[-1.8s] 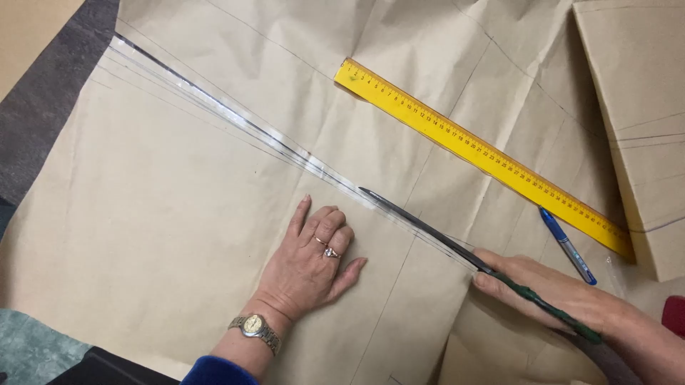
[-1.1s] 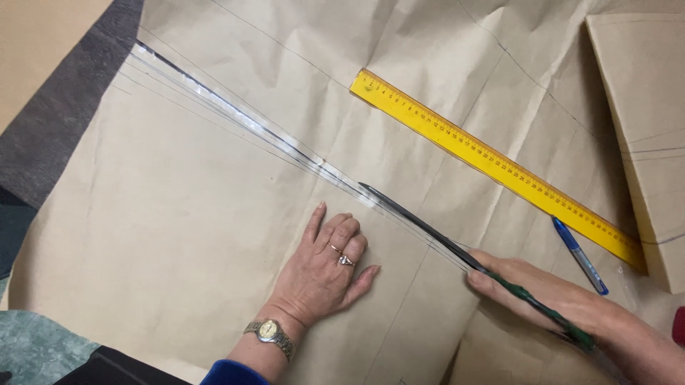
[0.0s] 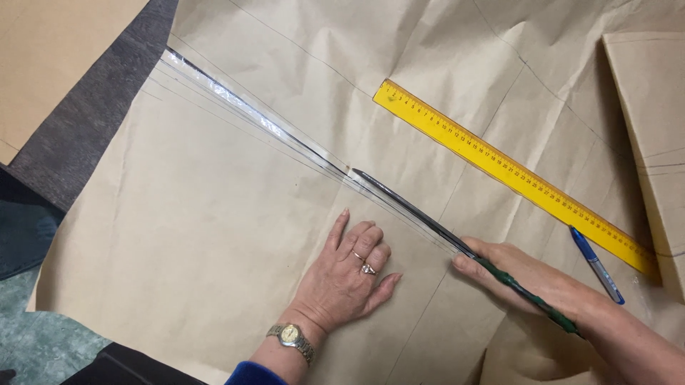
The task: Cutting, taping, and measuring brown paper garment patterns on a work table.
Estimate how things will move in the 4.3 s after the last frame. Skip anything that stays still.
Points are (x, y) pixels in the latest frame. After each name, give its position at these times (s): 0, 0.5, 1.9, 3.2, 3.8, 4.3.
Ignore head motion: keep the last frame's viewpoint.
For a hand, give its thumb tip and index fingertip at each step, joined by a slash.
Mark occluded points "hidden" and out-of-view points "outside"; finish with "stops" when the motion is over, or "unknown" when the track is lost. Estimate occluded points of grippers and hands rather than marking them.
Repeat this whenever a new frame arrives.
large green-handled scissors: (469, 252) (462, 250) (420, 216) (386, 194) (373, 185) (376, 189)
left hand: (400, 275)/(385, 248) (307, 180)/(315, 136) (303, 175)/(291, 125) (229, 116)/(230, 72) (216, 120)/(222, 71) (215, 118)/(221, 69)
right hand: (450, 257)/(446, 275) (449, 260)/(431, 255) (403, 221)/(399, 241) (371, 201)/(362, 218) (351, 187)/(343, 195) (358, 192)/(364, 224)

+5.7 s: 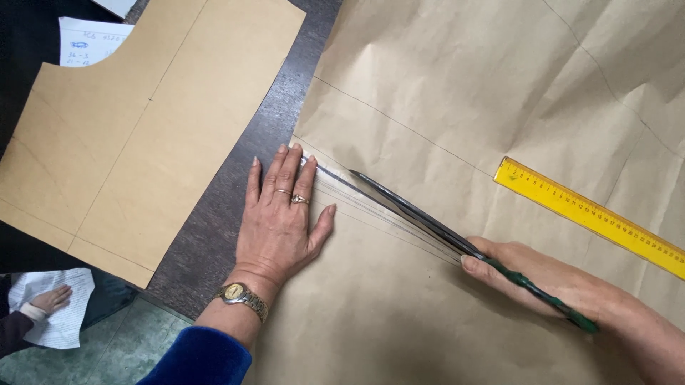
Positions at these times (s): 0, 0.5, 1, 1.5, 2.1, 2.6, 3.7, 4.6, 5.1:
large green-handled scissors: (474, 251) (472, 255) (474, 256) (460, 245) (445, 237) (433, 228) (412, 215) (458, 229) outside
long brown paper pattern piece: (423, 337) (423, 337) (423, 337) (423, 337) (423, 337) (423, 337) (423, 337) (423, 337) (440, 354)
left hand: (334, 207)/(313, 159) (333, 206)/(313, 159) (331, 205)/(313, 159) (328, 201)/(305, 158) (327, 200)/(302, 157) (326, 200)/(300, 157) (327, 199)/(301, 156) (322, 202)/(302, 160) (298, 152)/(270, 134)
right hand: (462, 261)/(470, 284) (458, 263)/(438, 265) (455, 264)/(459, 283) (444, 254)/(456, 277) (430, 247)/(450, 266) (418, 239)/(436, 257) (394, 223)/(416, 245) (440, 252)/(487, 250) outside

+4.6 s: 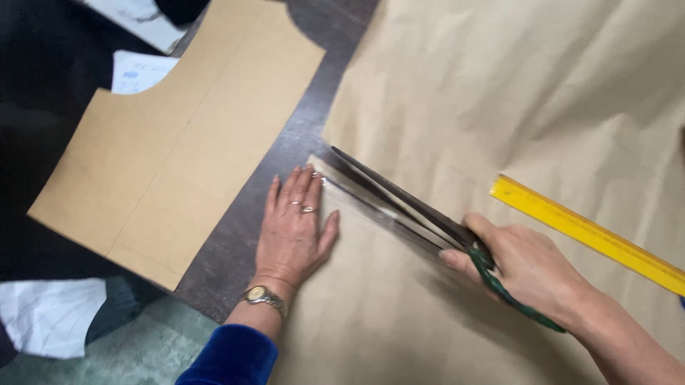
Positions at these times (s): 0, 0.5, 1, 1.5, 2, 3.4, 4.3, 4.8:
large green-handled scissors: (458, 236) outside outside outside outside outside outside outside
long brown paper pattern piece: (428, 337) (449, 362) (429, 343) (423, 327) outside hidden outside outside
left hand: (336, 212)/(320, 175) (315, 168)/(290, 152) (309, 156)/(293, 156) (304, 146)/(286, 153) (276, 175)/(252, 198) unknown
right hand: (443, 257)/(485, 255) outside outside outside outside outside outside outside

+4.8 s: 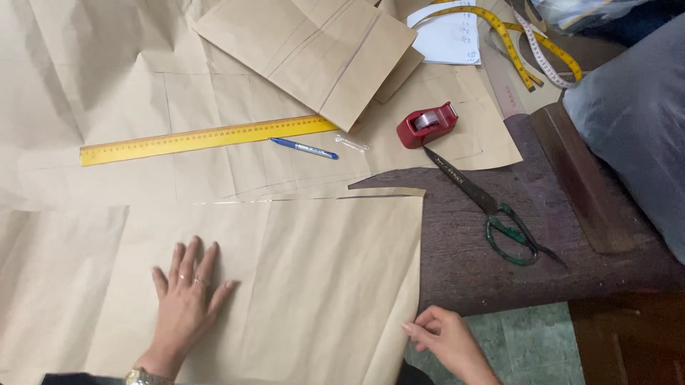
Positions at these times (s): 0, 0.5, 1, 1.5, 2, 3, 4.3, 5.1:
long brown paper pattern piece: (198, 294) (212, 309) (201, 304) (199, 301) (212, 309) stops
left hand: (233, 286)/(213, 244) (276, 331)/(244, 289) (286, 291)/(271, 246) (227, 282)/(206, 239) (199, 276)/(187, 237) (127, 270)/(106, 237) (428, 142)/(417, 111) (444, 112)/(441, 102)
right hand: (406, 326)/(419, 334) (440, 324)/(450, 330) (319, 257)/(323, 226) (438, 204)/(441, 184) (388, 228)/(396, 195) (394, 230)/(408, 197) (436, 114)/(446, 110) (521, 83)/(526, 84)

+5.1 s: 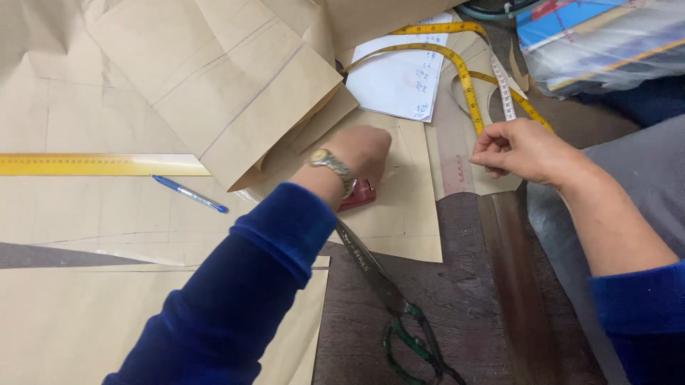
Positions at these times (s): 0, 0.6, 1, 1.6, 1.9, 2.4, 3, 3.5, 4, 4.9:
strip of clear tape: (430, 159) (449, 171) (247, 312) outside (150, 376) outside outside (49, 381) outside (39, 367)
left hand: (368, 179)/(370, 165) (361, 201)/(375, 203) (192, 334)/(181, 342) outside (95, 384)/outside (68, 360)/(63, 363) (38, 372)/(44, 354) (32, 362)/(29, 361) outside outside
right hand: (472, 159)/(479, 162) (508, 168)/(509, 157) (305, 300)/(307, 288) outside (201, 378)/(204, 365) outside outside outside outside (112, 360)/(116, 354)

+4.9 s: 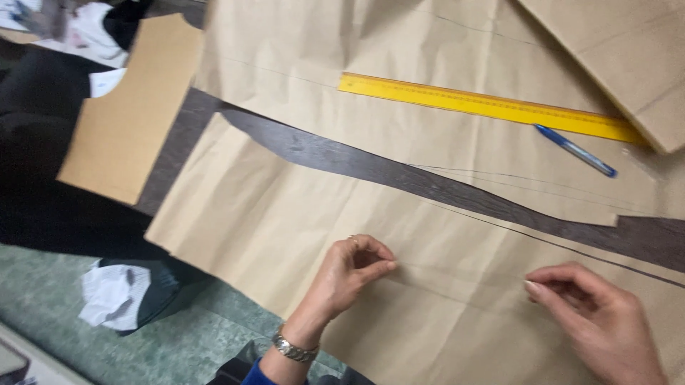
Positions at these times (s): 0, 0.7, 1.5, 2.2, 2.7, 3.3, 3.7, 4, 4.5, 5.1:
strip of clear tape: (460, 274) (469, 230) (473, 217) stops
left hand: (397, 264)/(390, 262) (419, 220)/(415, 215) (422, 203)/(412, 187) (425, 202)/(416, 187) (425, 202)/(417, 188) (425, 204)/(416, 188) (426, 203)/(417, 188) (427, 204)/(417, 189) (426, 204)/(418, 189) (424, 205)/(412, 189)
right hand: (531, 289)/(529, 285) (527, 254)/(530, 233) (527, 237)/(542, 227) (529, 234)/(546, 229) (532, 233)/(551, 229) (533, 234)/(551, 231) (534, 234)/(550, 231) (533, 234)/(550, 233) (532, 234)/(546, 233) (532, 236)/(545, 236)

